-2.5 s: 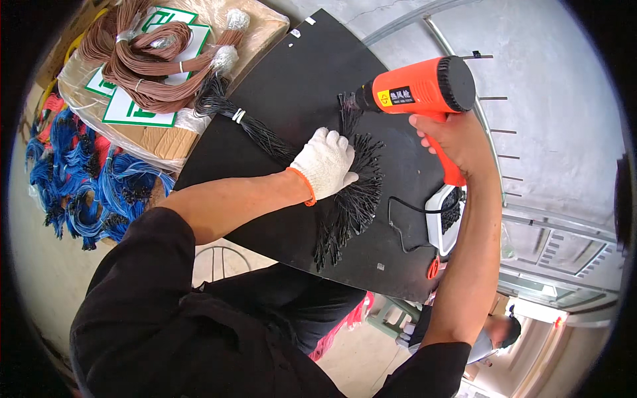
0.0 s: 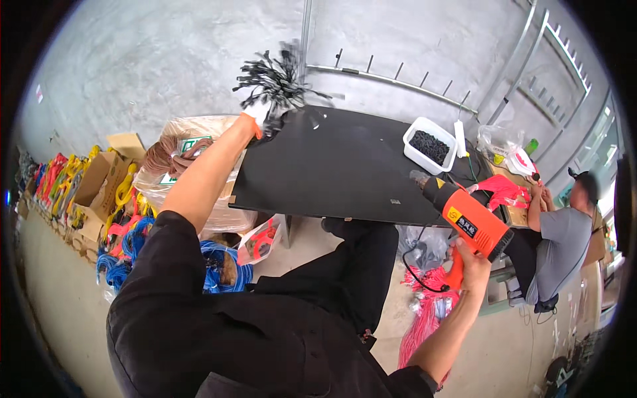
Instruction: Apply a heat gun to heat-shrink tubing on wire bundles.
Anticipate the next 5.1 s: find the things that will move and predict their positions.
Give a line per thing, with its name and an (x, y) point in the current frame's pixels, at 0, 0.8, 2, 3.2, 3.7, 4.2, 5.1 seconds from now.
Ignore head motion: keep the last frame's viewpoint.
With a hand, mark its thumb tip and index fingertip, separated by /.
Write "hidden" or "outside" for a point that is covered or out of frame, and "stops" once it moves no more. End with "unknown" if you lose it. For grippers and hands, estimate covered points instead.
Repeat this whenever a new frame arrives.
orange heat gun: (468, 219) (433, 197) (408, 203) (396, 208) (402, 236) (406, 228) (414, 236)
black wire bundle: (271, 107) (292, 127) (292, 148) (305, 178) (307, 193) (298, 174) (295, 175)
left hand: (290, 94)/(296, 95) (304, 118)/(314, 117) (299, 142)/(306, 138) (329, 176)/(331, 171) (320, 202)/(317, 200) (318, 169)/(324, 169) (319, 178)/(322, 164)
right hand: (460, 241)/(462, 236) (419, 227)/(427, 215) (393, 229)/(399, 221) (383, 230)/(392, 223) (389, 258)/(394, 253) (391, 251)/(397, 246) (399, 261)/(405, 252)

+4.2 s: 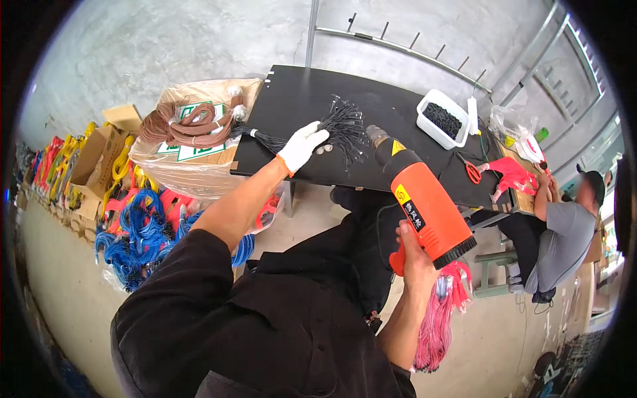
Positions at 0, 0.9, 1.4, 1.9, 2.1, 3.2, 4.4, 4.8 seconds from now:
orange heat gun: (423, 201) (434, 210) (429, 189) (425, 175) (422, 168) (450, 175) (447, 194) (459, 200)
black wire bundle: (304, 139) (301, 140) (302, 141) (300, 142) (301, 141) (301, 143) (305, 138) (312, 127)
left hand: (326, 134)/(332, 134) (327, 143)/(331, 128) (324, 148)/(330, 131) (326, 148)/(330, 135) (325, 150)/(330, 134) (324, 148)/(327, 134) (330, 141)/(332, 128) (337, 120)/(335, 122)
right hand: (407, 225)/(413, 219) (418, 236)/(423, 226) (414, 215)/(419, 209) (411, 202)/(417, 194) (410, 197)/(417, 192) (438, 205)/(444, 193) (440, 230)/(451, 209) (448, 226)/(454, 217)

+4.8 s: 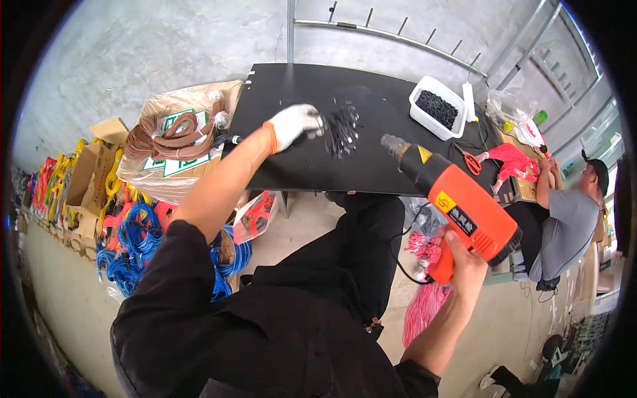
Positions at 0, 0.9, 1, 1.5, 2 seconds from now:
orange heat gun: (460, 204) (455, 232) (458, 232) (461, 214) (460, 163)
black wire bundle: (297, 129) (277, 175) (278, 158) (249, 91) (261, 90)
left hand: (323, 120)/(321, 121) (285, 196)/(281, 182) (287, 158)/(288, 147) (271, 85)/(262, 84) (276, 83)/(278, 73)
right hand: (448, 234)/(455, 223) (442, 257)/(445, 248) (445, 256)/(449, 248) (451, 239)/(453, 229) (458, 192)/(456, 183)

